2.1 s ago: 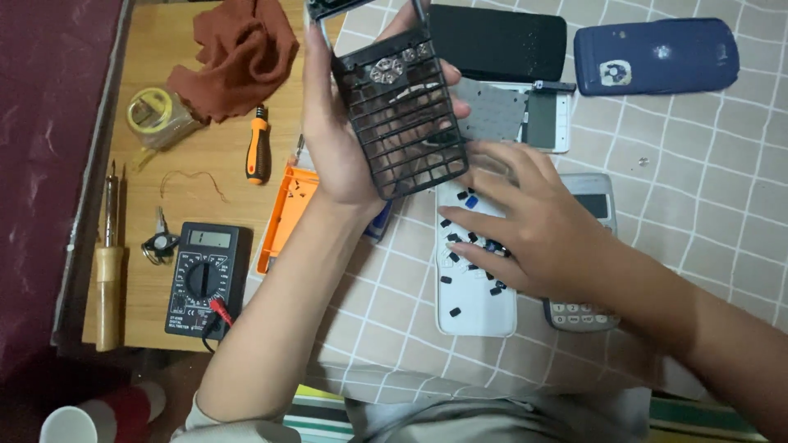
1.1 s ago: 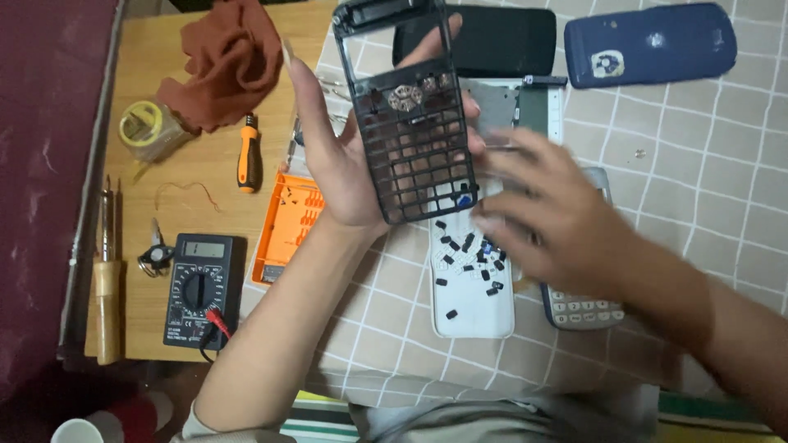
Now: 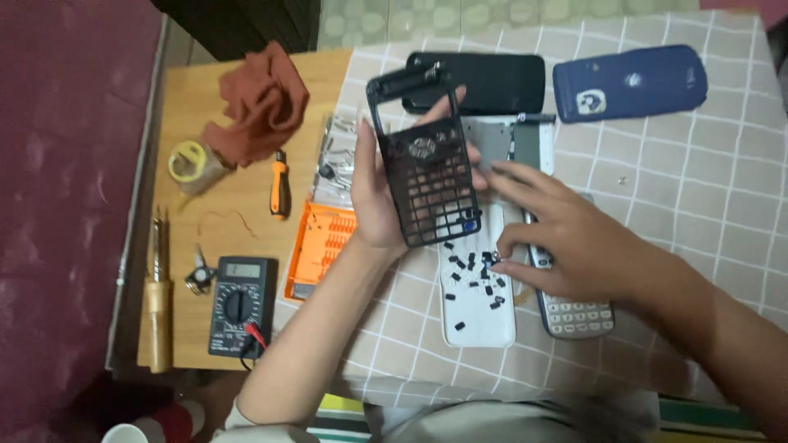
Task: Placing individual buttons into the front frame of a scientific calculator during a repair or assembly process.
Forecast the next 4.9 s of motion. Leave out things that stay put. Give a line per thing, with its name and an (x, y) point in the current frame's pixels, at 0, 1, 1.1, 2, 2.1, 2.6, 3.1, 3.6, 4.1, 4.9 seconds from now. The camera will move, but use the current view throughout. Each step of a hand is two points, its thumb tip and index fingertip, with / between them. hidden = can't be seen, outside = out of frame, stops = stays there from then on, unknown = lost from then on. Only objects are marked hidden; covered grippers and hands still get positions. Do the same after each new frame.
black calculator front frame: (425, 155) (419, 152) (421, 153) (423, 152) (423, 152) (423, 152) (439, 162) (436, 167) stops
left hand: (362, 124)/(461, 92) (332, 125)/(456, 88) (334, 125)/(459, 89) (343, 122)/(464, 90) (343, 122)/(462, 89) (346, 123)/(465, 91) (355, 120)/(478, 113) (358, 121)/(461, 109) (360, 119)/(462, 113) (370, 117)/(455, 117)
right hand: (496, 270)/(508, 264) (539, 211)/(530, 205) (545, 210)/(533, 203) (503, 259)/(493, 246) (500, 257)/(491, 245) (498, 251)/(490, 238) (451, 175)/(455, 163) (409, 151)/(411, 146) (409, 150)/(415, 150) (399, 233)/(436, 144)

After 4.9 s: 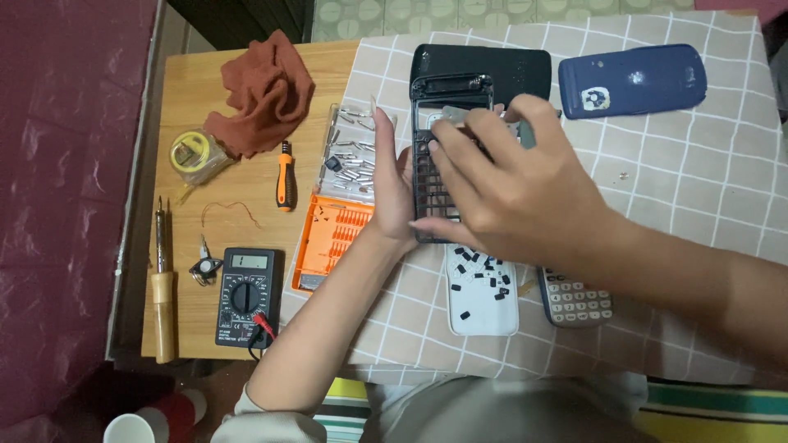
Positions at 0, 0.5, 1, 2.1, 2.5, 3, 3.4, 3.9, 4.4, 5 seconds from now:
black calculator front frame: (441, 158) (442, 153) (444, 149) (449, 156) (458, 166) (457, 172) (459, 172) (457, 168) stops
small silver button: hidden hidden hidden hidden (450, 158) (422, 142) hidden hidden hidden hidden
left hand: (380, 112)/(464, 113) (366, 112)/(474, 104) (438, 123)/(476, 94) (369, 115)/(500, 108) (380, 117)/(488, 126) (386, 116)/(477, 120) (388, 116)/(480, 120) (387, 118)/(481, 124) (392, 117)/(470, 111) (430, 144)/(499, 123)
right hand: (407, 227)/(447, 141) (482, 191)/(482, 145) (547, 317)/(518, 294) (510, 252)/(506, 241) (454, 171)/(457, 162) (424, 150)/(427, 143) (424, 172)/(435, 161) (432, 175)/(431, 145) (427, 188)/(434, 149) (525, 175)/(547, 121)

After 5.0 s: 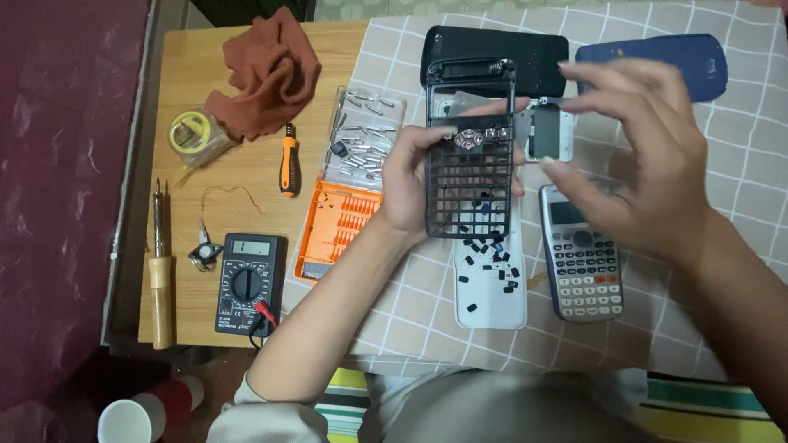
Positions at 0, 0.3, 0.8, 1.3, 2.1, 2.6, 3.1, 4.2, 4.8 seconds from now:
black calculator front frame: (470, 150) (468, 146) (462, 145) (460, 145) (463, 146) (466, 148) (460, 145) (459, 137) (457, 132)
small silver button: hidden (447, 134) hidden hidden hidden hidden (438, 134) (436, 129) (434, 122)
left hand: (445, 126)/(517, 106) (442, 132)/(515, 100) (444, 127)/(512, 99) (439, 128)/(501, 96) (461, 139)/(511, 101) (464, 141)/(511, 100) (392, 100)/(511, 96) (402, 95)/(509, 96) (399, 90)/(509, 84)
right hand: (543, 161)/(569, 104) (588, 173)/(602, 146) (575, 180)/(586, 160) (568, 183)/(576, 163) (565, 189)/(569, 165) (564, 192)/(568, 169) (562, 190)/(567, 175) (543, 201)/(552, 189) (536, 212)/(541, 203)

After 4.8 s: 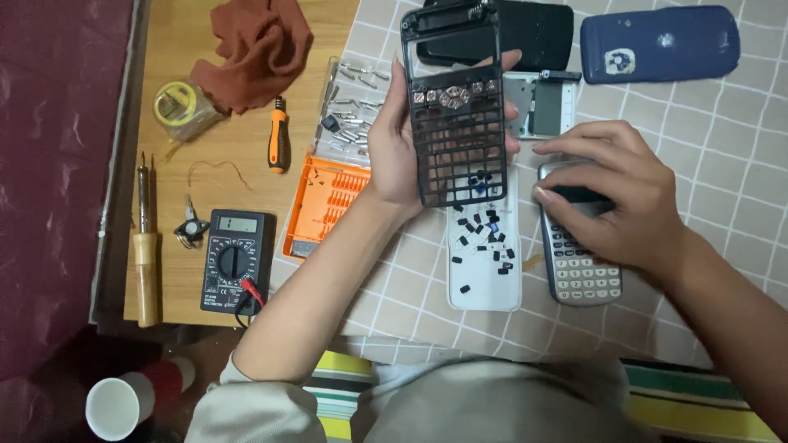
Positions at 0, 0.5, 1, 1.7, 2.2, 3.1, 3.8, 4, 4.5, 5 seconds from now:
small silver button: (431, 95) (432, 93) (441, 97) (441, 95) (440, 95) (440, 96) (440, 95) (439, 94) (437, 91) (451, 92)
small silver button: (419, 97) (421, 94) (428, 98) (428, 96) (427, 96) (428, 97) (428, 95) (426, 94) (424, 92) (439, 91)
blue DEL button: (494, 228) (494, 228) (494, 228) (494, 228) (494, 228) (488, 226) (486, 231) (487, 234) (607, 133) (646, 145)
left hand: (395, 59)/(511, 55) (397, 55)/(511, 53) (407, 59)/(517, 63) (407, 59)/(519, 60) (407, 59)/(516, 62) (407, 57)/(509, 57) (409, 57)/(501, 46) (409, 57)/(502, 44) (408, 57)/(499, 38) (426, 46)/(518, 42)
right hand: (536, 192)/(541, 183) (501, 247)/(498, 216) (494, 242)/(482, 230) (502, 228)/(502, 220) (487, 236)/(490, 219) (487, 246)/(488, 227) (491, 248)/(483, 237) (490, 257)/(484, 242) (601, 139)/(594, 128) (626, 149)/(597, 153)

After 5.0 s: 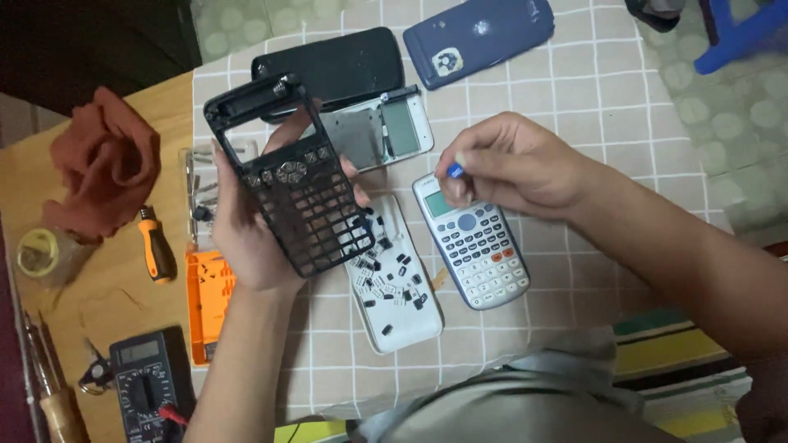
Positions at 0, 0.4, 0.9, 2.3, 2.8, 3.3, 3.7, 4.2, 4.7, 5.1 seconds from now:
blue DEL button: (456, 170) (449, 177) (445, 181) (428, 177) (413, 192) (259, 257) (247, 261) (259, 243) (270, 237) (278, 232)
left hand: (214, 150)/(318, 105) (215, 152)/(320, 105) (214, 156)/(315, 106) (218, 155)/(327, 116) (211, 152)/(323, 110) (222, 149)/(319, 114) (222, 150)/(316, 112) (209, 151)/(306, 110) (201, 151)/(300, 106) (201, 149)/(306, 103)
right hand: (461, 165)/(439, 176) (458, 183)/(437, 177) (461, 184)/(443, 174) (446, 177)/(433, 164) (429, 206)/(427, 185) (293, 237)/(296, 232) (287, 232)/(290, 232) (298, 278)/(294, 218) (307, 300)/(287, 221) (382, 369)/(383, 387)

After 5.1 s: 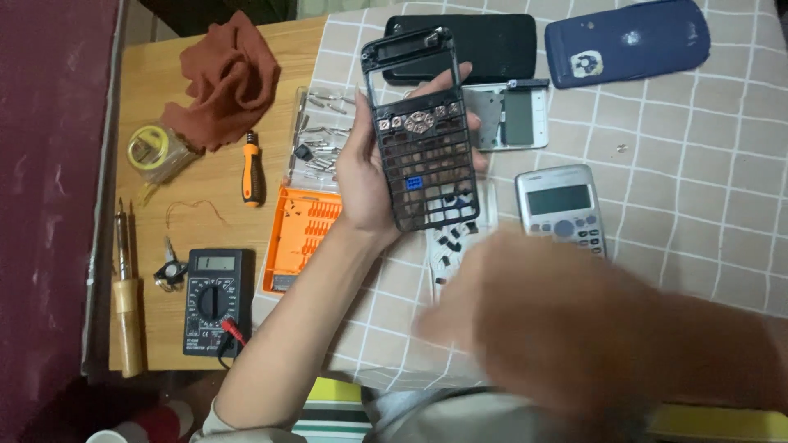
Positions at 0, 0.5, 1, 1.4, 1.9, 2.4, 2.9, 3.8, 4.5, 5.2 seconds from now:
blue AC button: (462, 201) (462, 201) hidden hidden hidden (497, 214) (569, 243) hidden hidden (391, 184)
left hand: (358, 87)/(464, 68) (353, 86)/(460, 69) (347, 87)/(447, 62) (347, 90)/(448, 66) (351, 92)/(446, 71) (348, 88)/(440, 68) (353, 86)/(446, 66) (352, 88)/(446, 69) (357, 89)/(444, 65) (346, 88)/(433, 64)
right hand: (472, 344)/(464, 363) (552, 359)/(517, 349) (474, 212)/(482, 216) (464, 207)/(471, 201) (454, 214)/(468, 202) (509, 222)/(508, 221) (577, 240)/(558, 236) (508, 167)/(511, 156) (387, 174)/(408, 187) (402, 247)/(405, 183)

